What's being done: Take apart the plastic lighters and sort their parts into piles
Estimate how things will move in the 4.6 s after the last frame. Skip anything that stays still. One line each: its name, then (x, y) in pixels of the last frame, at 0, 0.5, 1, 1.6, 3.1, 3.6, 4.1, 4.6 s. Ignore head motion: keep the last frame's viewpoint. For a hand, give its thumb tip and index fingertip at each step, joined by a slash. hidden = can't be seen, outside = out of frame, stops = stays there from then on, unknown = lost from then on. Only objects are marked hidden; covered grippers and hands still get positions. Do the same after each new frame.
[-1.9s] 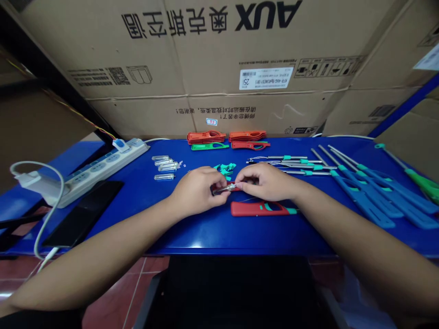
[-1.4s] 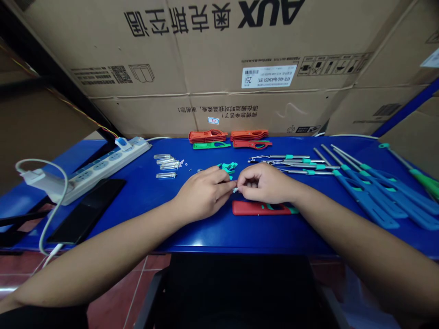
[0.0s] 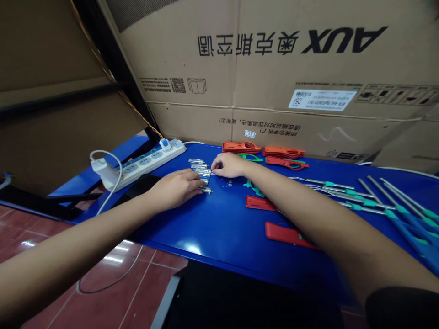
red casing half: (261, 203) (261, 203) (261, 203) (261, 203) (281, 205) (282, 211) (300, 222) (300, 222)
green plastic trigger: hidden hidden hidden (288, 206) (288, 206) (288, 203) (266, 181) hidden
metal nozzle with wired igniter: hidden hidden hidden (332, 226) (345, 220) (369, 222) stops
left hand: (203, 191)/(206, 186) (200, 193)/(207, 175) (199, 193)/(204, 171) (217, 165)/(211, 153) (267, 213)/(263, 209) (260, 218)/(266, 219) (252, 183)/(250, 182) (286, 248)/(281, 234)
right hand: (215, 171)/(212, 172) (217, 173)/(211, 175) (225, 176)/(215, 177) (304, 199)/(296, 198) (349, 219)/(343, 213) (289, 207)/(288, 206) (273, 186)/(273, 182) (342, 257)/(325, 242)

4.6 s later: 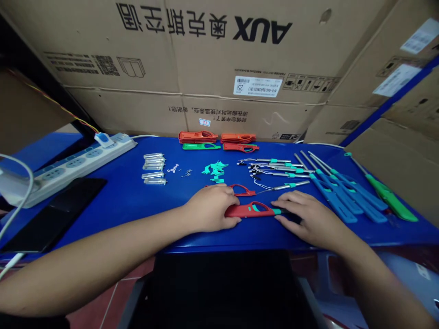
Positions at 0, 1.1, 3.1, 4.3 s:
red lighter body: (250, 210) (243, 212) outside (236, 208)
red casing half: (240, 191) (240, 191) (240, 191) (198, 143)
left hand: (239, 221)/(237, 210) (231, 221)/(234, 209) outside (220, 215)/(220, 204)
right hand: (280, 216)/(270, 208) (271, 222)/(270, 213) outside (207, 148)/(206, 141)

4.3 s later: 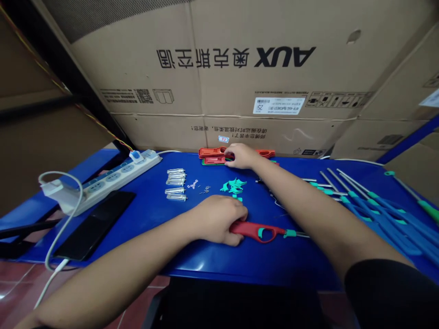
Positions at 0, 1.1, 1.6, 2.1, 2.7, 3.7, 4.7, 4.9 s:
red lighter body: (255, 231) (248, 215) (248, 208) (247, 209) (251, 207) (255, 219) stops
red casing half: (217, 159) (225, 164) (225, 164) (225, 164) (225, 164) (225, 164) hidden hidden
red casing cover: hidden hidden hidden hidden hidden (254, 196) (243, 183) (219, 161)
left hand: (239, 238)/(239, 226) (244, 224)/(245, 216) (251, 217)/(250, 203) (261, 222)/(259, 188) (252, 221)/(249, 195) (242, 196)/(236, 193) (230, 181)/(224, 177) (211, 165)/(205, 162)
right hand: (225, 163)/(224, 156) (269, 227)/(272, 227) (265, 215)/(258, 204) (258, 217)/(243, 203) (257, 214)/(246, 201) (265, 212)/(262, 200) (267, 212)/(265, 212) (265, 206)/(262, 202)

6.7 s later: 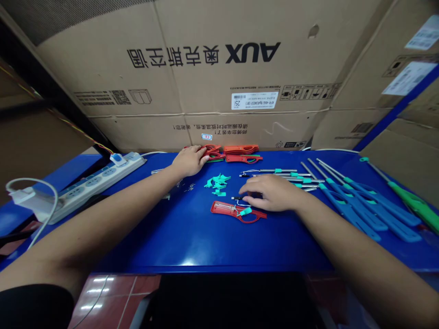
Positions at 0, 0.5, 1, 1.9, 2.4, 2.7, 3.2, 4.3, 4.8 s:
red lighter body: (237, 211) (237, 211) (237, 211) (237, 211) (237, 211) (235, 212) (234, 216) (232, 213) (221, 215)
red casing cover: (211, 155) (207, 168) (207, 168) (211, 168) (209, 155) (204, 157) stops
clear fuel tank: (225, 207) (225, 207) (225, 207) (225, 207) (225, 207) (226, 206) (227, 212) (213, 198) (222, 205)
left hand: (208, 156)/(206, 149) (203, 155)/(206, 151) (199, 153)/(204, 147) (201, 173)/(200, 175) (200, 158)/(199, 159) (226, 203)/(229, 200) (226, 216)/(227, 214) (215, 199)/(219, 198) (217, 202)/(220, 202)
right hand: (246, 199)/(240, 197) (245, 202)/(239, 200) (246, 202)/(240, 201) (246, 203)/(240, 200) (252, 212)/(243, 211) (247, 216)/(240, 216) (245, 212)/(240, 213) (237, 209)/(237, 209) (229, 209)/(229, 215)

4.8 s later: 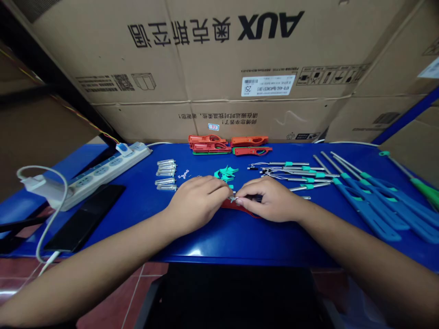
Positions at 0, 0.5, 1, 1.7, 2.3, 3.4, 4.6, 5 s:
red lighter body: (237, 207) (237, 207) (237, 207) (237, 207) (237, 207) (237, 207) (237, 207) (251, 208)
clear fuel tank: (230, 197) (218, 229) (172, 218) (165, 195) hidden (162, 192) stops
green plastic trigger: (258, 212) (258, 212) (258, 212) (258, 212) (258, 212) (258, 212) (258, 212) (257, 197)
metal nozzle with wired igniter: (305, 197) (305, 197) (305, 197) (305, 197) (305, 197) (305, 197) (269, 200) (271, 200)
left hand: (226, 195)/(229, 195) (207, 230)/(222, 221) (160, 223)/(178, 216) (165, 201)/(170, 196) (190, 180)/(195, 179) (186, 172)/(186, 174) (207, 176)/(206, 177) (234, 215)/(234, 210)
right hand: (238, 202)/(237, 208) (228, 230)/(244, 240) (189, 204)/(199, 209) (185, 165)/(189, 168) (234, 180)/(233, 183) (256, 193)/(249, 194) (265, 207)/(256, 206) (257, 199)/(253, 196)

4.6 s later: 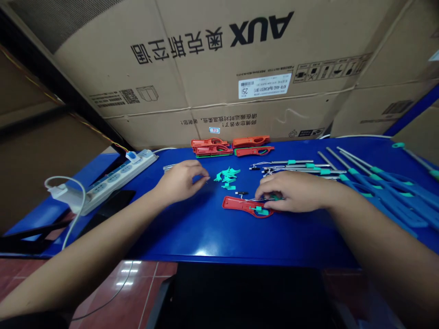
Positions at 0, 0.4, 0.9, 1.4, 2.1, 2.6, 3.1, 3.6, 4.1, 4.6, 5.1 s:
red lighter body: (247, 207) (253, 208) (249, 222) (253, 152) stops
green plastic trigger: (261, 211) (258, 196) hidden hidden hidden hidden hidden hidden hidden hidden hidden
metal nozzle with wired igniter: (271, 199) (274, 199) (277, 198) (280, 197) (283, 211) (304, 188) (292, 181) (296, 179) stops
blue utility lighter: (379, 210) (379, 210) (379, 210) (379, 210) (379, 210) (379, 210) (379, 210) (379, 210) (379, 210) (331, 190) (299, 204)
blue utility lighter: hidden hidden (384, 199) (384, 199) (384, 199) (388, 202) (393, 205) (398, 207) (383, 223) (351, 201) (322, 203)
blue utility lighter: hidden hidden (417, 211) (417, 211) (417, 211) hidden hidden hidden hidden (358, 221) (340, 218)
blue utility lighter: hidden hidden (421, 199) (421, 199) (421, 199) hidden hidden hidden hidden (387, 218) (372, 231)
left hand: (209, 177)/(208, 178) (237, 215)/(237, 210) (228, 222)/(228, 217) (198, 156)/(194, 164) (234, 203)/(244, 190) (234, 202)/(242, 192) (231, 209)/(244, 198) (230, 210)/(244, 200) (328, 263)/(328, 216) (370, 225)/(350, 198) (282, 220)/(301, 208)
right hand: (267, 206)/(259, 205) (257, 198)/(255, 196) (243, 203)/(245, 201) (260, 159)/(259, 153) (292, 212)/(287, 212) (312, 190)/(306, 184) (285, 184)/(279, 162) (353, 165)/(357, 154) unknown

